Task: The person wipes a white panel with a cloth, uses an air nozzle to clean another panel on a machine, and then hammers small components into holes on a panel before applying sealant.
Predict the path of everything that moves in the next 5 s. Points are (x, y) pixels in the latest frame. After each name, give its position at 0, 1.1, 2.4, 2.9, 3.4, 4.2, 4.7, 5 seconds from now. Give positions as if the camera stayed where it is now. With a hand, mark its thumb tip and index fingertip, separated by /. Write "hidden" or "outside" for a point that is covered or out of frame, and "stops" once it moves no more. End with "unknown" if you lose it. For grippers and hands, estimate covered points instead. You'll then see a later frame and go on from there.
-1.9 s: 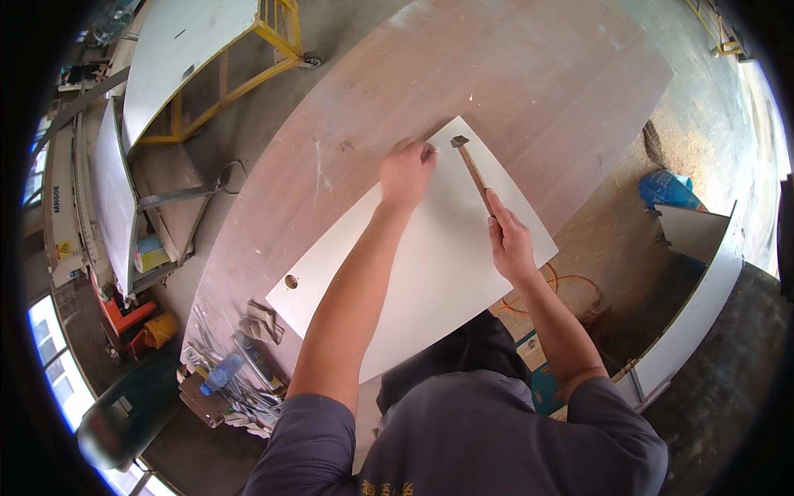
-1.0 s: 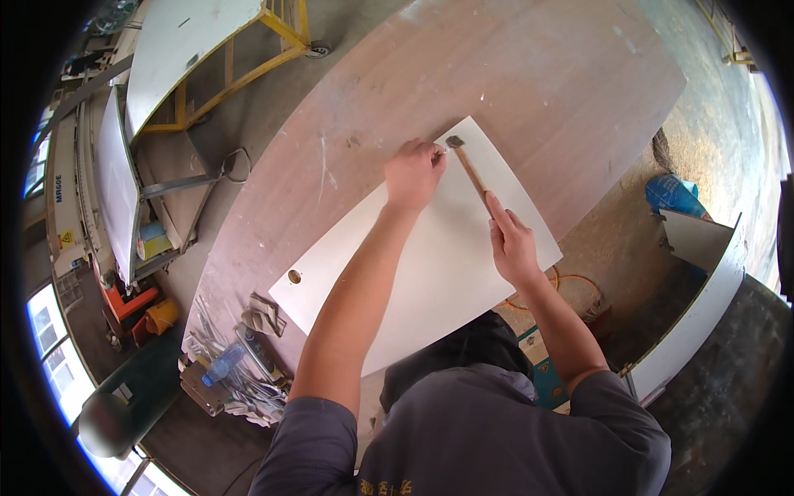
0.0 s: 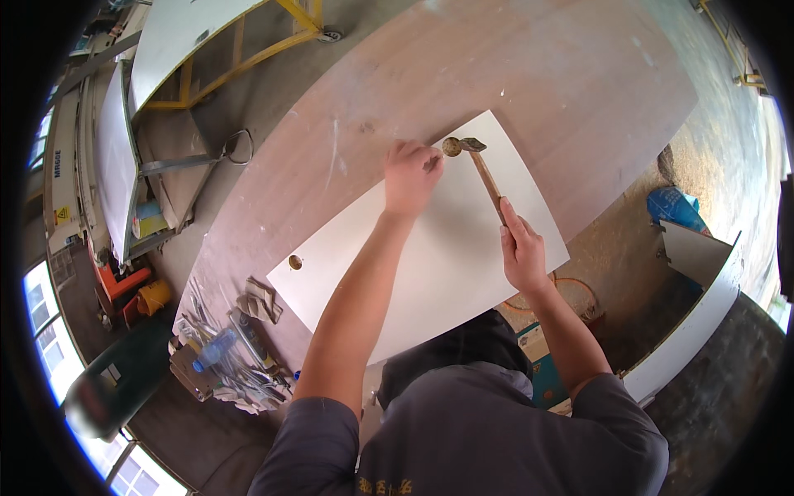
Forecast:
wooden-handled hammer: (491, 190) (480, 190) (324, 339) stops
yellow caulking gun with sealant tube: (251, 342) (251, 342) (267, 375) (272, 386) (372, 366) (354, 344) (465, 307) (512, 272)
left hand: (436, 159)/(437, 157) (411, 163)/(410, 139) (312, 345)/(298, 342) (290, 323)/(314, 310) (381, 259)/(401, 258) (356, 247)/(380, 248) (467, 194)/(484, 203) (485, 176)/(499, 190)
right hand: (505, 229)/(503, 199) (498, 229)/(491, 203) (419, 340)/(409, 322) (429, 373)/(425, 330) (471, 373)/(467, 357) (462, 360)/(442, 350) (516, 352)/(510, 350) (558, 319)/(549, 321)

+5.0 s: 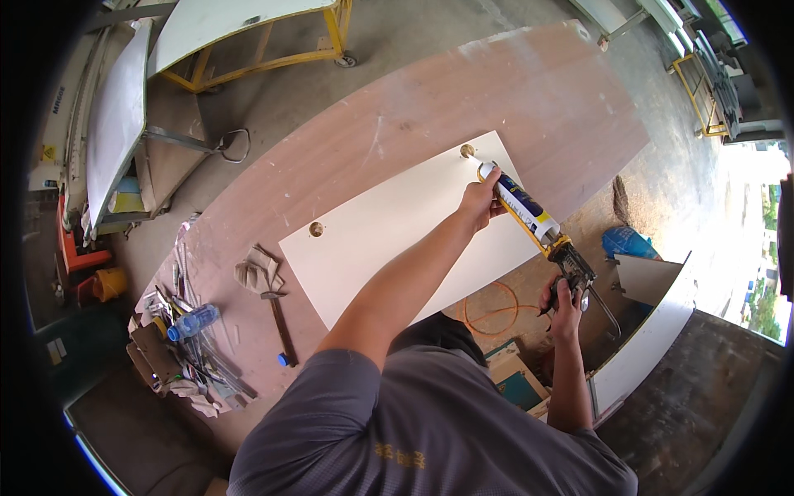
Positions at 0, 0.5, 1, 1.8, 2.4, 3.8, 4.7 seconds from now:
yellow caulking gun with sealant tube: (535, 221) (550, 218) (294, 288) (285, 355) (285, 355) hidden hidden
white sack with red print: hidden hidden hidden hidden (178, 339) (163, 259) (209, 332)
left hand: (498, 168)/(505, 183) (509, 166)/(520, 180) (322, 283)/(286, 259) (264, 404)/(258, 401) (259, 370)/(261, 366) (195, 272)/(198, 265) (251, 338)/(250, 329)
right hand: (562, 279)/(552, 285) (600, 285)/(574, 271) (479, 298)/(464, 261) (313, 413)/(301, 398) (233, 416)/(230, 412) (166, 388)/(180, 388) (259, 452)/(269, 449)

